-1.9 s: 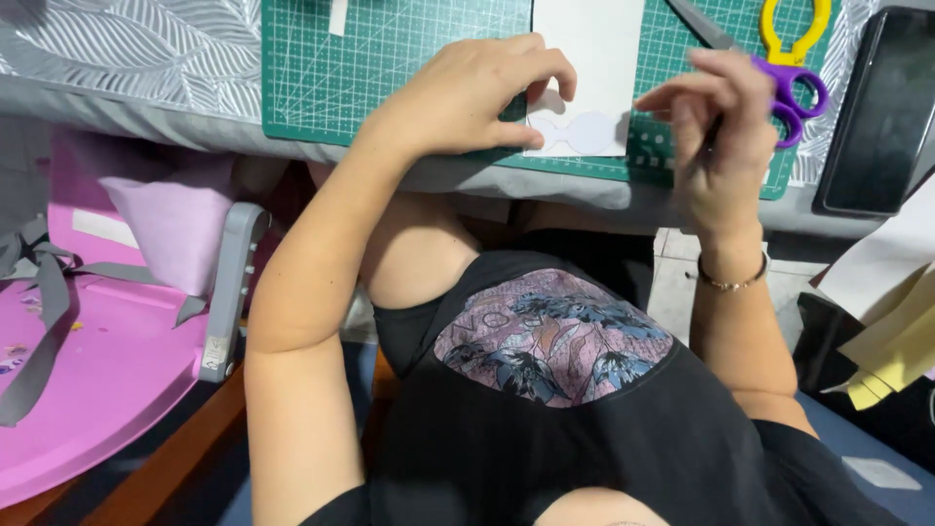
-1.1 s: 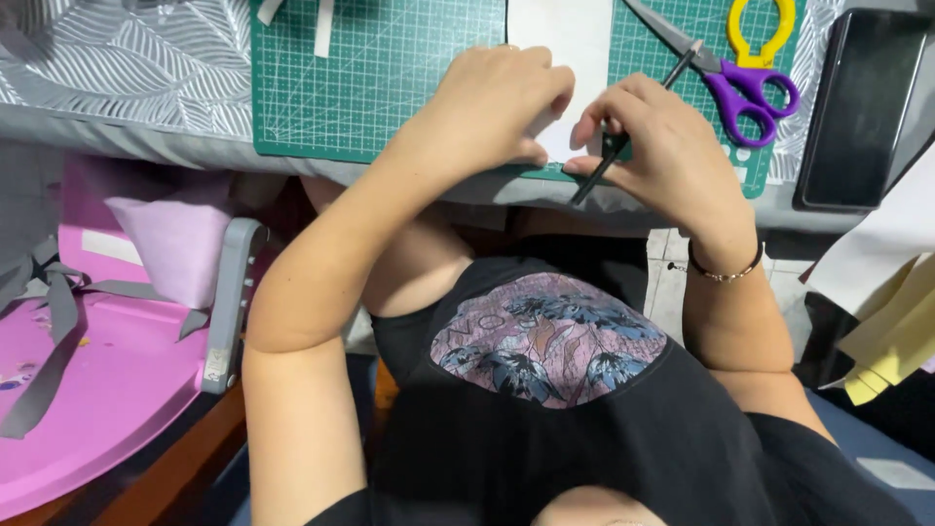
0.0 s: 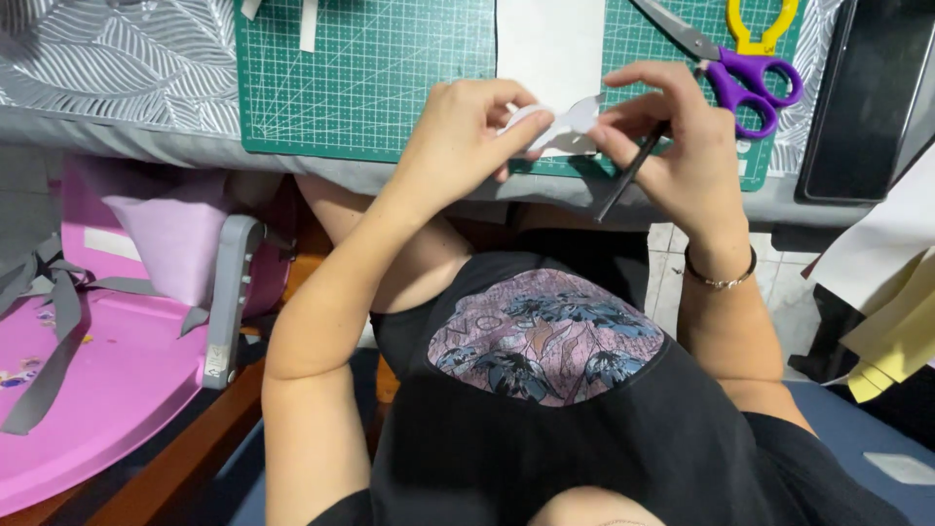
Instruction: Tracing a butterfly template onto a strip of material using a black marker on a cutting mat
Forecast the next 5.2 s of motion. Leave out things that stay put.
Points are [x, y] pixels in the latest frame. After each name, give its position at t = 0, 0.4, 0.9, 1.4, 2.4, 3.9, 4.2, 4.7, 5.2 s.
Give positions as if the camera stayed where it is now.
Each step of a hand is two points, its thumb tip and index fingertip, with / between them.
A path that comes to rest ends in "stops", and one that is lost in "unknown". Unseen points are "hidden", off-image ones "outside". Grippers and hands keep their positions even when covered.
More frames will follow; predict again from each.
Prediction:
white paper butterfly template: [552, 124] [536, 135] [580, 126] [594, 129] [594, 137] [596, 134] stops
black pencil: [652, 142] [673, 133] [655, 163] [691, 117] [689, 124] [692, 132] [696, 129] [691, 133] [765, 96]
left hand: [548, 120]/[538, 135] [534, 123]/[507, 155] [590, 136]/[592, 116] [482, 148]/[482, 143] [548, 173]/[554, 138] [538, 199]/[567, 143] [534, 199]/[568, 142] [597, 204]/[592, 137] [600, 205]/[591, 136]
right hand: [588, 130]/[616, 81] [603, 125]/[605, 117] [601, 136]/[630, 108] [625, 106]/[620, 104] [622, 116]/[618, 118] [613, 153]/[619, 128] [614, 152]/[625, 132] [615, 152]/[622, 133] [710, 87]/[703, 78]

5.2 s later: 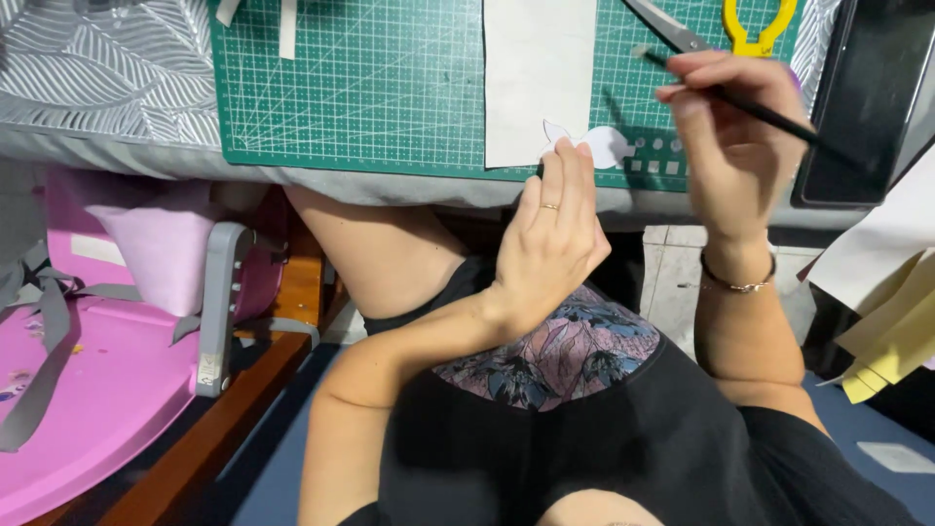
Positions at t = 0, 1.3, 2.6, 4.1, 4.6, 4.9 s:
white paper butterfly template: [592, 145] [584, 147] [574, 139] [568, 136] [556, 137] [581, 143]
black pencil: [757, 111] [687, 122] [661, 113] [655, 111] [638, 119] [684, 114]
left hand: [590, 215]/[580, 146] [590, 218]/[580, 155] [595, 218]/[575, 164] [593, 221]/[577, 166] [589, 214]/[570, 185] [582, 207]/[575, 153]
right hand: [700, 100]/[693, 91] [609, 115]/[637, 114] [582, 110]/[603, 109] [579, 110]/[605, 110] [561, 128]/[588, 123] [624, 102]/[637, 91]

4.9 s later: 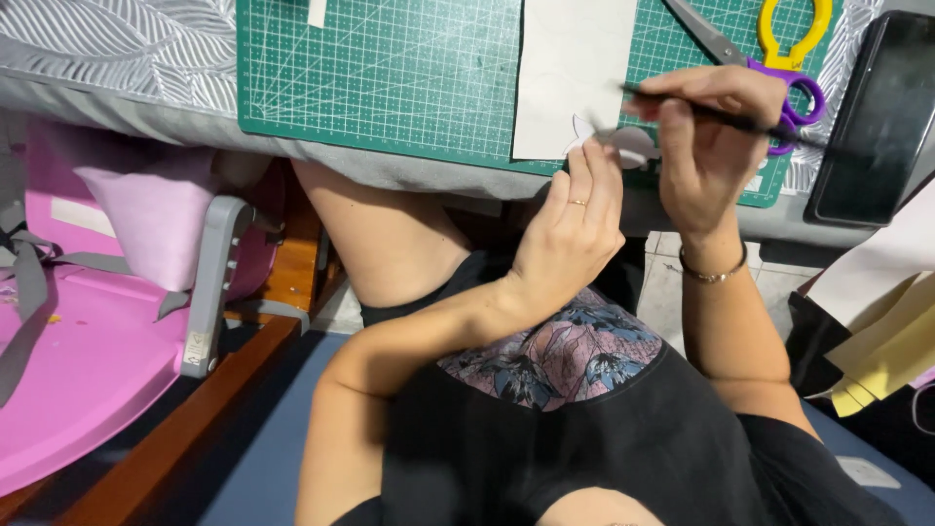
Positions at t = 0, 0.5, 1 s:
black pencil: [730, 120] [666, 169] [743, 134]
left hand: [608, 207]/[606, 152] [609, 145]/[604, 147] [606, 141]/[599, 142]
right hand: [669, 103]/[685, 93] [636, 150]/[629, 143] [686, 129]/[711, 125]

